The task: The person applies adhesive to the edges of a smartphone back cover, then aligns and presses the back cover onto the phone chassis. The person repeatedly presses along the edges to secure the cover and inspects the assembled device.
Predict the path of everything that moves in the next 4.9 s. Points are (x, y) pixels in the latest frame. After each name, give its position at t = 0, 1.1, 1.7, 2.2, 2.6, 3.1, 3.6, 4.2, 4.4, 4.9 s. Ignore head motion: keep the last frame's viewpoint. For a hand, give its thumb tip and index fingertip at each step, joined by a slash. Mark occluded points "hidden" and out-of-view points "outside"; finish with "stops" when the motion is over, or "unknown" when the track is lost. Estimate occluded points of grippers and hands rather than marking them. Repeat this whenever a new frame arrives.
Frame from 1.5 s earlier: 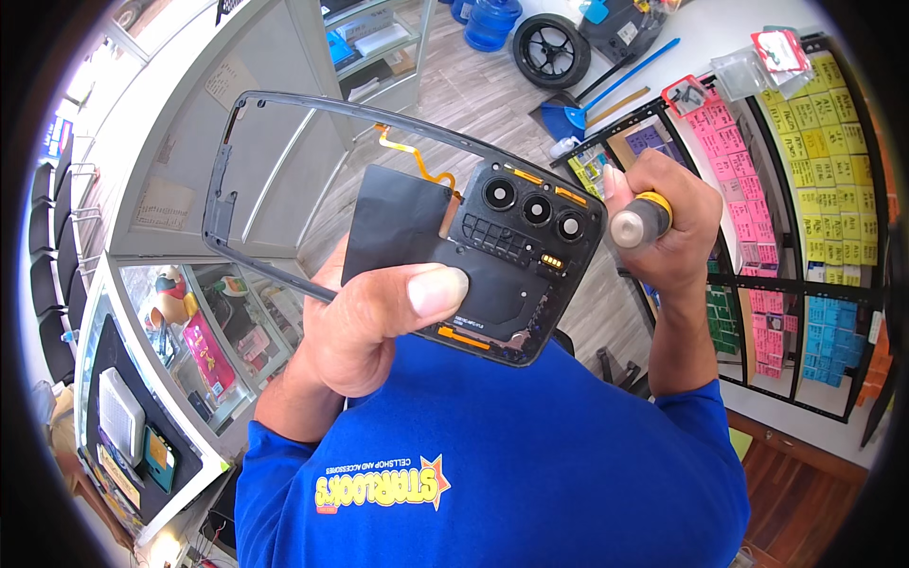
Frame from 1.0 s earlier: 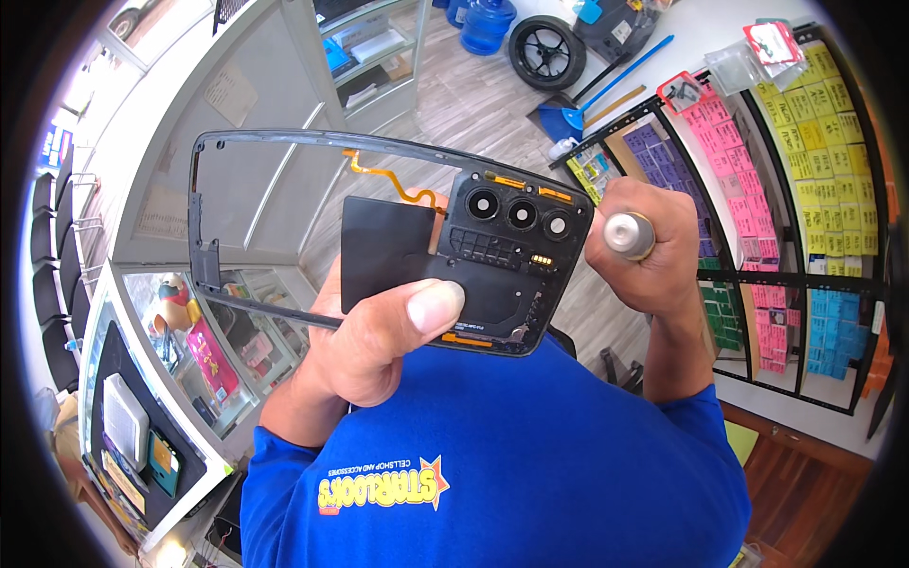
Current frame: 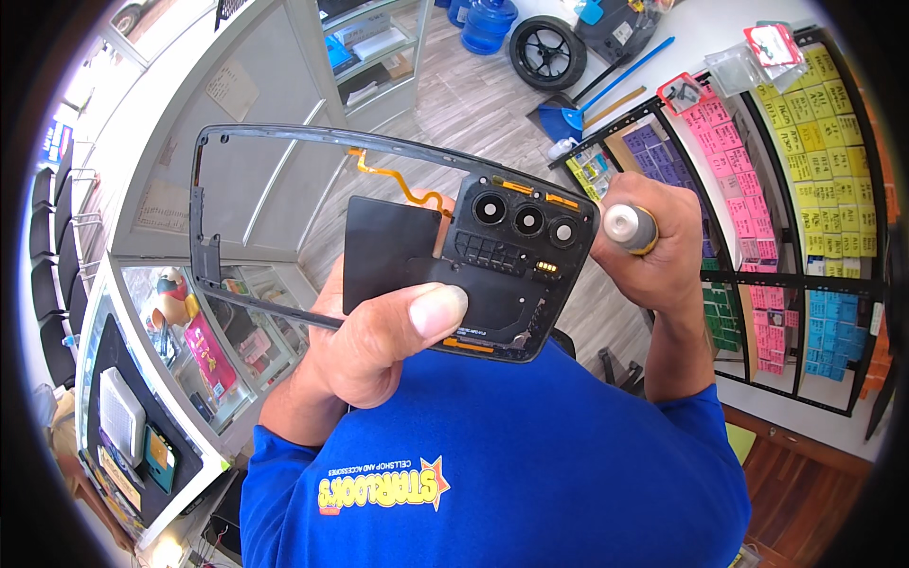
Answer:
black smartphone frame with camera lenses: (392, 239) (397, 237) (401, 227) (401, 224) (411, 229) (412, 236) (413, 238) (410, 247) (409, 250) (407, 258)
yellow and black rotary tool: (638, 231) (640, 221) (645, 217) (640, 215) (618, 198) (596, 184) stops
left hand: (445, 302)/(459, 211) (439, 307)/(466, 221) (376, 281)/(442, 229) (391, 281)/(452, 222) (414, 302)/(469, 227) (399, 306)/(452, 238) (410, 305)/(454, 224) (407, 314)/(446, 227) (408, 319)/(450, 228) (408, 329)/(456, 231)
right hand: (579, 241)/(603, 222) (583, 229)/(602, 212) (584, 211)/(615, 207) (582, 207)/(611, 204) (559, 201)/(587, 191) (543, 181)/(580, 184) (541, 175)/(575, 181) (542, 181)/(583, 185) (544, 212)/(560, 180) (540, 214)/(557, 181)

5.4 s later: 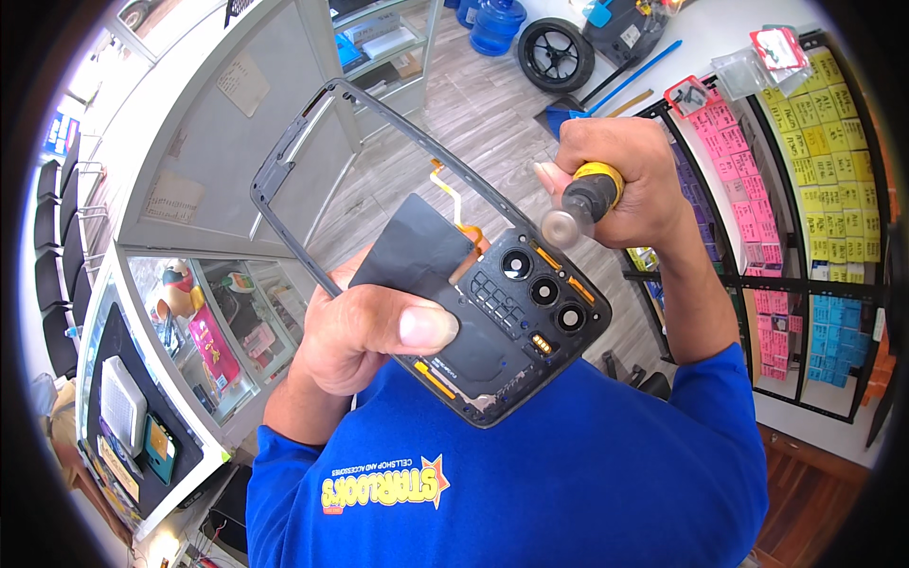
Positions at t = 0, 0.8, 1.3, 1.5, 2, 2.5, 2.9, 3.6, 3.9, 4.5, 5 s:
black smartphone frame with camera lenses: (415, 248) (417, 256) (417, 262) (413, 266) (412, 270) (414, 270) (416, 273) (413, 275) (413, 274) (424, 288) (428, 313)
yellow and black rotary tool: (596, 185) (592, 184) (597, 188) (600, 191) (594, 189) (584, 181) (583, 182) (580, 178) (578, 171) (575, 160) (560, 139)
left hand: (410, 323)/(463, 231) (412, 327)/(470, 238) (407, 334)/(460, 238) (410, 346)/(472, 243) (409, 353)/(482, 250) (409, 355)/(469, 235) (407, 352)/(470, 253) (405, 360)/(482, 269) (407, 358)/(469, 259) (438, 387)/(490, 302) (457, 401)/(494, 377)
right hand: (543, 206)/(563, 177) (537, 197)/(558, 177) (538, 206)/(559, 180) (543, 210)/(560, 180) (537, 211)/(556, 180) (532, 204)/(549, 169) (530, 204)/(543, 172) (529, 201)/(541, 169) (527, 198)/(541, 165) (526, 186)/(542, 154) (510, 168)/(525, 134)

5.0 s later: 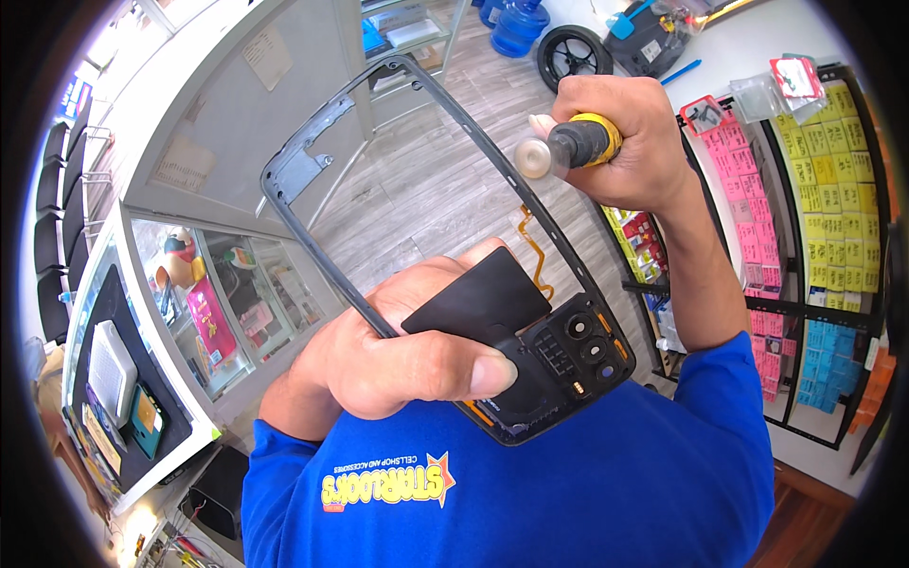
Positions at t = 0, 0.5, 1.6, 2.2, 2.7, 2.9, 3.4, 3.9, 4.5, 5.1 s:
black smartphone frame with camera lenses: (462, 290) (449, 294) (443, 279) (447, 280) (448, 272) (447, 271) (447, 258) stops
yellow and black rotary tool: (592, 139) (597, 153) (631, 211) (635, 204) (639, 198) (640, 192) (638, 191) (634, 185) (659, 190) (648, 168)
left hand: (486, 380)/(521, 360) (468, 384)/(504, 370) (450, 363)/(504, 310) (452, 371)/(517, 303) (457, 358)/(524, 298) (457, 355)/(526, 292) (455, 340)/(524, 276) (454, 334)/(519, 268) (463, 330)/(531, 270) (465, 348)/(513, 259)
right hand: (541, 161)/(559, 130) (545, 174)/(566, 143) (574, 208)/(601, 197) (578, 194)/(611, 190) (583, 176)/(611, 182) (579, 168)/(612, 175) (580, 173)/(612, 177) (574, 170)/(607, 171) (602, 153)/(634, 163) (592, 129)/(626, 140)

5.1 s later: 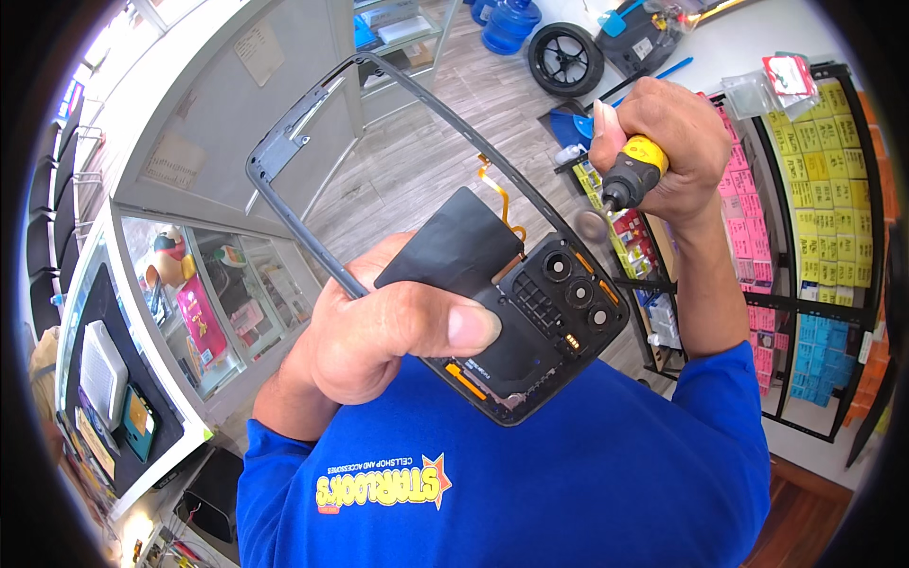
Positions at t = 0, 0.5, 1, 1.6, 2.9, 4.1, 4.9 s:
black smartphone frame with camera lenses: (445, 243) (440, 234) (419, 195) (411, 161) (420, 182) (408, 208) (419, 207)
yellow and black rotary tool: (642, 159) (630, 142) (657, 149) (591, 268) (581, 265) (595, 230) (608, 230)
left hand: (463, 338)/(508, 250) (454, 328)/(505, 237) (446, 252)/(499, 217) (445, 192)/(486, 188) (426, 224)/(484, 200) (447, 262)/(479, 202) (468, 259)/(501, 192)
right hand: (586, 120)/(620, 132) (571, 107)/(605, 117) (589, 121)/(620, 137) (535, 253)/(555, 271) (527, 253)/(555, 261) (539, 232)/(563, 219) (554, 213)/(583, 213)

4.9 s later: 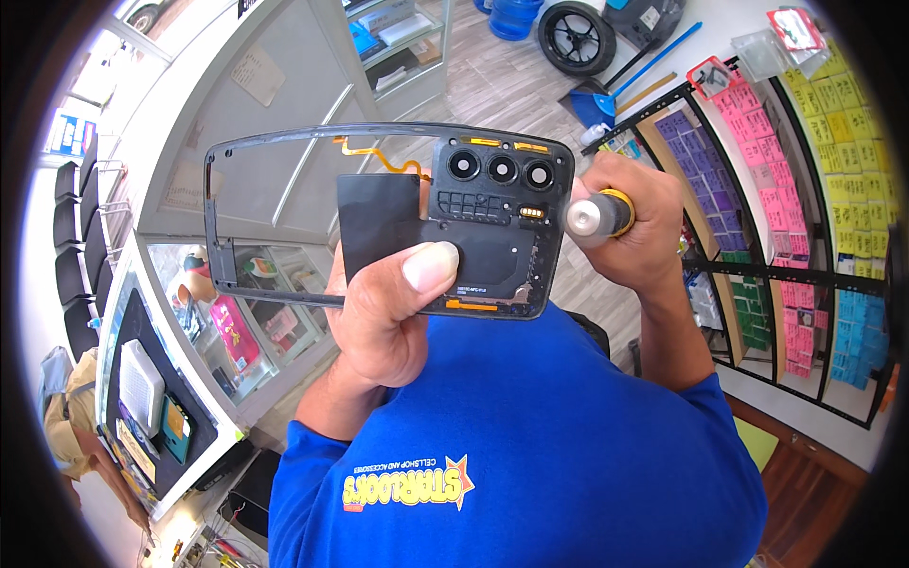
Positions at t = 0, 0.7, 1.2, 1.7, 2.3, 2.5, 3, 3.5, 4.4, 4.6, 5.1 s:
black smartphone frame with camera lenses: (384, 217) (386, 207) (386, 206) (387, 211) (386, 215) (388, 214) (391, 207) (391, 202) (379, 204) (374, 207) (349, 211)
yellow and black rotary tool: (611, 213) (615, 204) (614, 201) (621, 196) (623, 198) (625, 199) (624, 207) (622, 205) (619, 191) (614, 200) (597, 208)
left hand: (427, 266)/(477, 187) (423, 250)/(469, 186) (417, 248)/(461, 199) (420, 254)/(463, 205) (417, 257)/(470, 224) (422, 248)/(475, 218) (423, 249)/(459, 178) (423, 242)/(471, 196) (406, 247)/(446, 183) (403, 248)/(449, 183) (370, 255)/(425, 184)
right hand: (551, 200)/(582, 198) (555, 192)/(584, 192) (555, 190)/(587, 185) (559, 187)/(591, 181) (561, 182)/(593, 184) (562, 181)/(595, 184) (563, 192)/(595, 193) (561, 195)/(594, 189) (557, 184)/(589, 179) (553, 192)/(583, 186) (536, 199)/(567, 192)

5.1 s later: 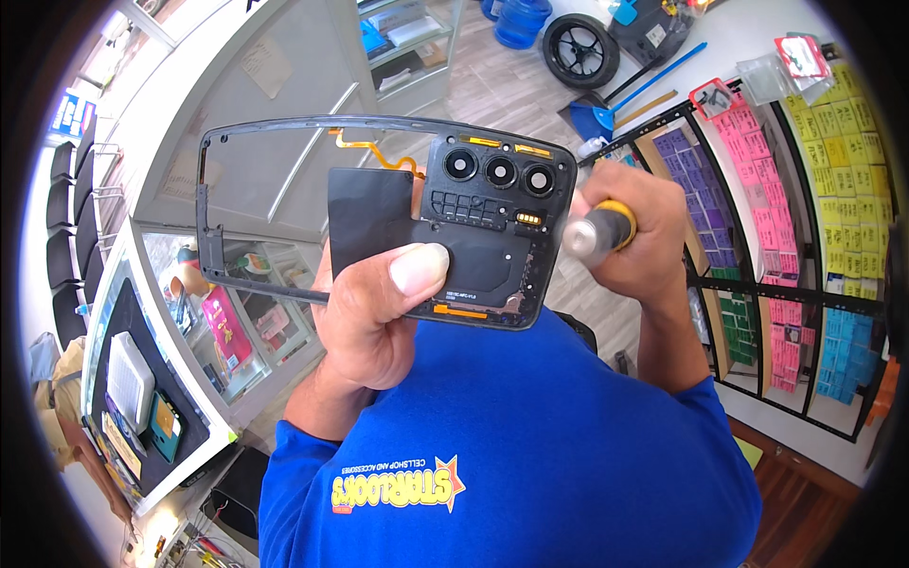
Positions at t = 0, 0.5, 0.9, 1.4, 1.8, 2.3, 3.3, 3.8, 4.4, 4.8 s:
black smartphone frame with camera lenses: (376, 214) (328, 221) (283, 224) (236, 254) (257, 225) (312, 78) (223, 159) (177, 176) (268, 52) (327, 17)
yellow and black rotary tool: (611, 226) (577, 228) (516, 260) (497, 196) (442, 107) (457, 88) (405, 53) (409, 73) (496, 21) (501, 12)
left hand: (401, 261)/(451, 192) (340, 260)/(404, 184) (305, 269)/(338, 204) (282, 276)/(309, 234) (296, 249)/(316, 221) (296, 79)/(273, 88) (174, 224)/(215, 98) (134, 233)/(192, 97) (213, 80)/(281, 11) (291, 21)/outside
right hand: (553, 213)/(583, 209) (517, 218)/(548, 208) (463, 245)/(491, 240) (429, 214)/(456, 226) (406, 137)/(359, 148) (407, 108)/(395, 81) (413, 71)/(379, 43) (410, 96)/(394, 59) (487, 34)/(487, 6) outside

